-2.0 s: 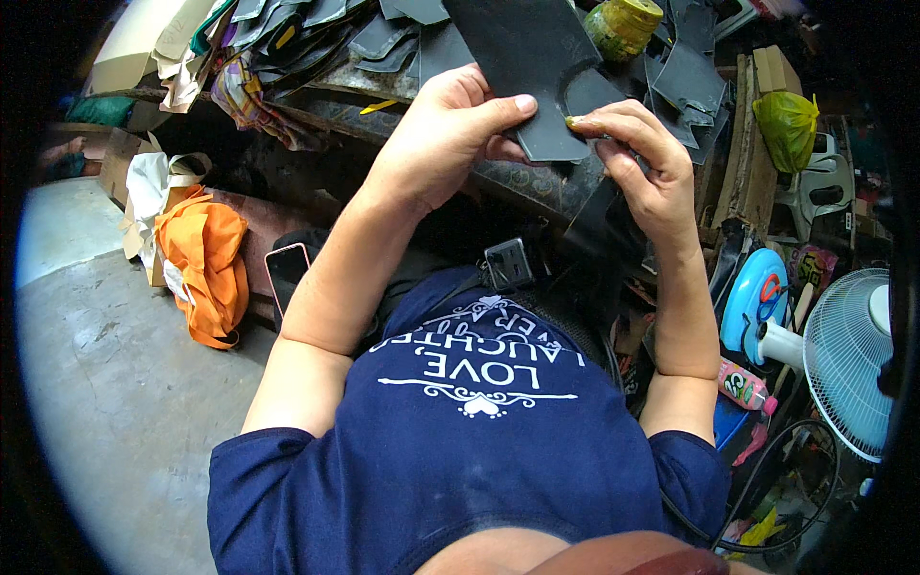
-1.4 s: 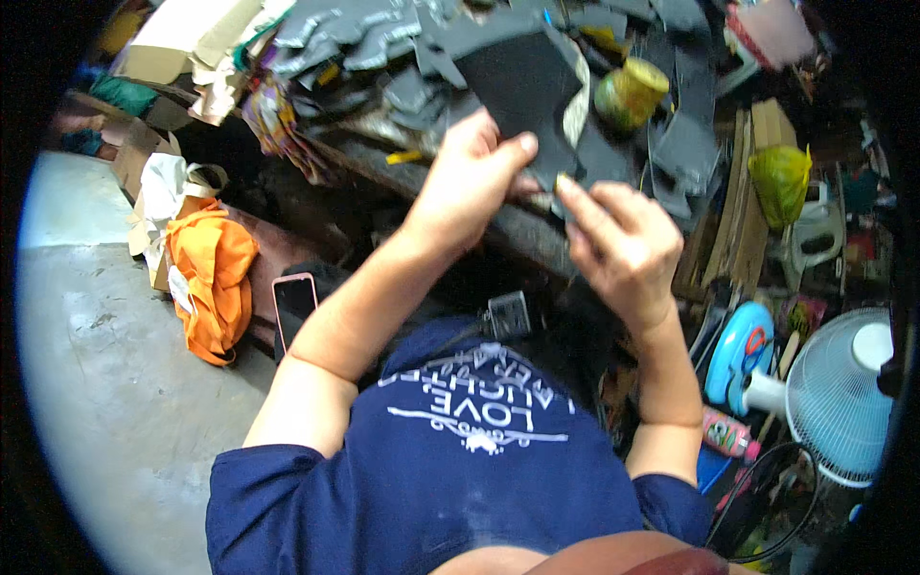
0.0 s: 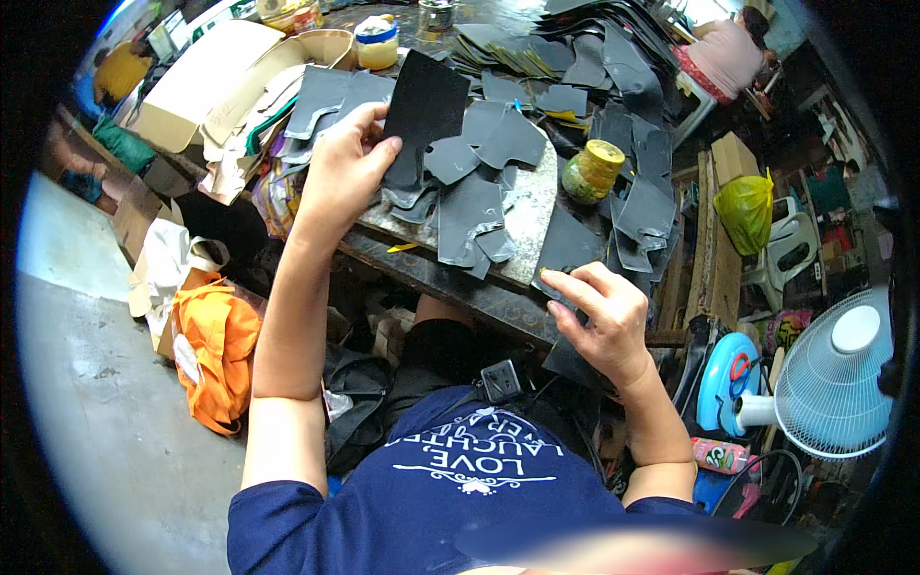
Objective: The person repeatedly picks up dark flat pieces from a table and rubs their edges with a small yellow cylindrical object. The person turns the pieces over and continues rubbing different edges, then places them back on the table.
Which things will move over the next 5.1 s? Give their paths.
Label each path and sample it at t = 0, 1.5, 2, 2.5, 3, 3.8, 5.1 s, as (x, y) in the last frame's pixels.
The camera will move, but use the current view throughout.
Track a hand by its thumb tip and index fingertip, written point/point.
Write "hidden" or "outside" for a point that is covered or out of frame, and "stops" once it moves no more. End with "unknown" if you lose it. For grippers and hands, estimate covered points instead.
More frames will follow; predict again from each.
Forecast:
dark notched leather piece: (424, 106) (365, 104) stops
dark notched leather piece: (562, 99) (562, 99) (562, 99) (562, 99) (530, 111) (531, 204) (498, 151)
left hand: (393, 142)/(386, 110) (610, 153)/(596, 123) (617, 137)/(595, 131) (547, 110)/(526, 102) (521, 126)/(507, 120) (537, 228)/(546, 217) (507, 176)/(505, 158)
right hand: (555, 304)/(551, 274) (653, 234)/(653, 207) (584, 192)/(600, 162) (612, 194)/(629, 170) (615, 198)/(628, 157) (587, 230)/(581, 188) (560, 283)/(547, 253)

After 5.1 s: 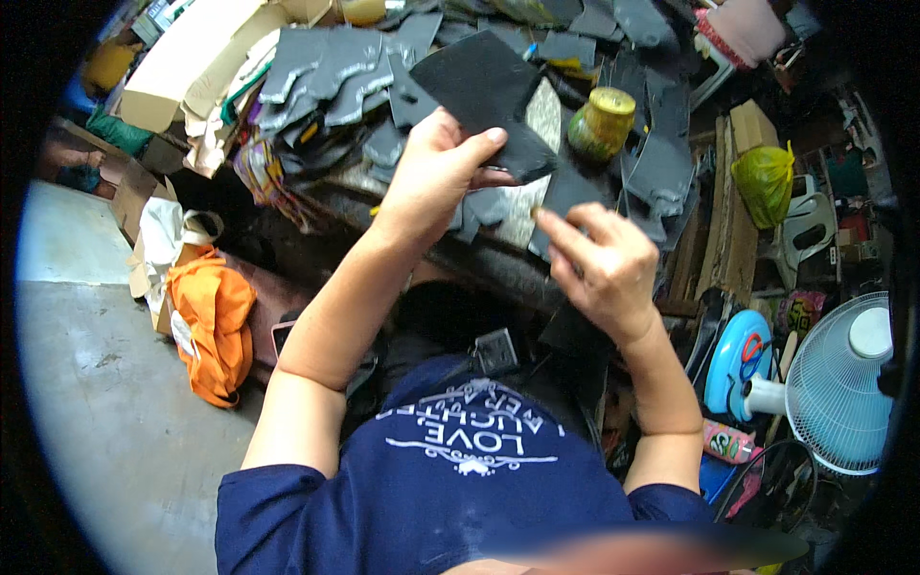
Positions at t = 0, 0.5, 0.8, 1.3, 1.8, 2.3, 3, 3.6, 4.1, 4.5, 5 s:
dark notched leather piece: (486, 98) (478, 222) stops
left hand: (498, 126)/(497, 106) (550, 29)/(540, 28) (587, 17)/(550, 9) (620, 87)/(606, 85) (615, 82)/(610, 78) (610, 134)/(623, 109) (596, 133)/(617, 94) (591, 139)/(611, 86) (602, 141)/(606, 83) stops
right hand: (560, 248)/(545, 213) (600, 280)/(593, 243) (630, 275)/(631, 234) (635, 137)/(637, 109) (635, 115)/(639, 99) (633, 119)/(656, 67) (616, 128)/(647, 60) (617, 102)/(633, 70) (610, 131)/(618, 88) (618, 128)/(628, 104) (615, 140)/(615, 106)

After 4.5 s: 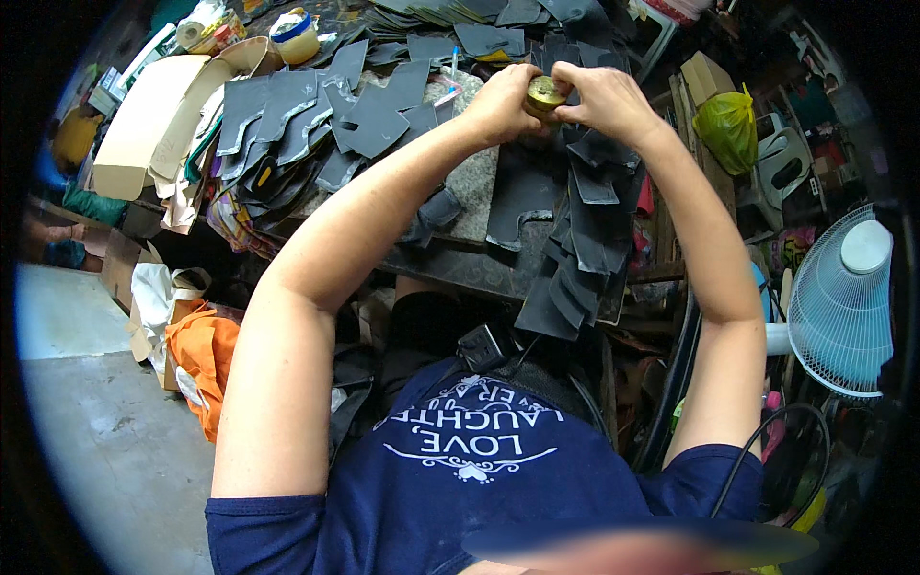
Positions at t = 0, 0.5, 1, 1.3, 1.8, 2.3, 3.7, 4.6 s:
left hand: (543, 127)/(539, 73) (541, 127)/(538, 72) (542, 131)/(537, 76) (542, 132)/(536, 76) (540, 124)/(534, 71) (547, 127)/(551, 91) (304, 250)/(268, 174) (273, 322)/(248, 279)
right hand: (556, 107)/(560, 82) (555, 119)/(548, 86) (595, 51)/(561, 57) (596, 52)/(548, 72) (554, 110)/(561, 89) (528, 99)/(539, 77) (684, 254)/(702, 216) (665, 286)/(689, 251)

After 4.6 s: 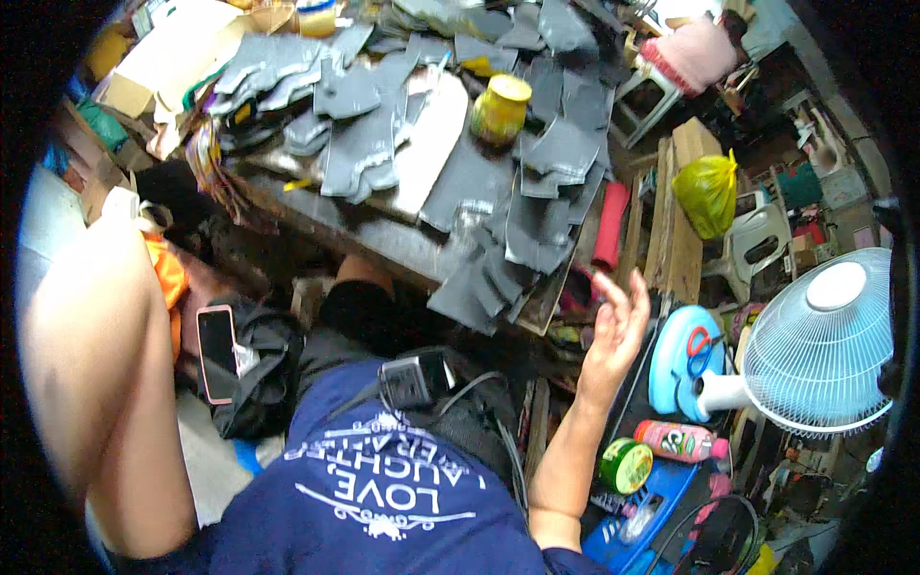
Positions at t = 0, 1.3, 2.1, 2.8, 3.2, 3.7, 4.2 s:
dark leather piece with glued edge: (561, 151) (561, 151) (468, 159) (451, 144) (458, 145) (436, 158) (434, 171)
left hand: (207, 251)/(199, 203) (503, 158)/(515, 133) (444, 173)/(446, 160) (521, 180)/(533, 158) (427, 178)/(441, 167) (405, 200)/(404, 192) (394, 215)/(400, 197)
right hand: (603, 297)/(635, 268) (604, 215)/(643, 199) (576, 223)/(627, 202) (580, 218)/(619, 195) (581, 218)/(616, 194) (583, 219)/(619, 197) (566, 148)/(596, 106)

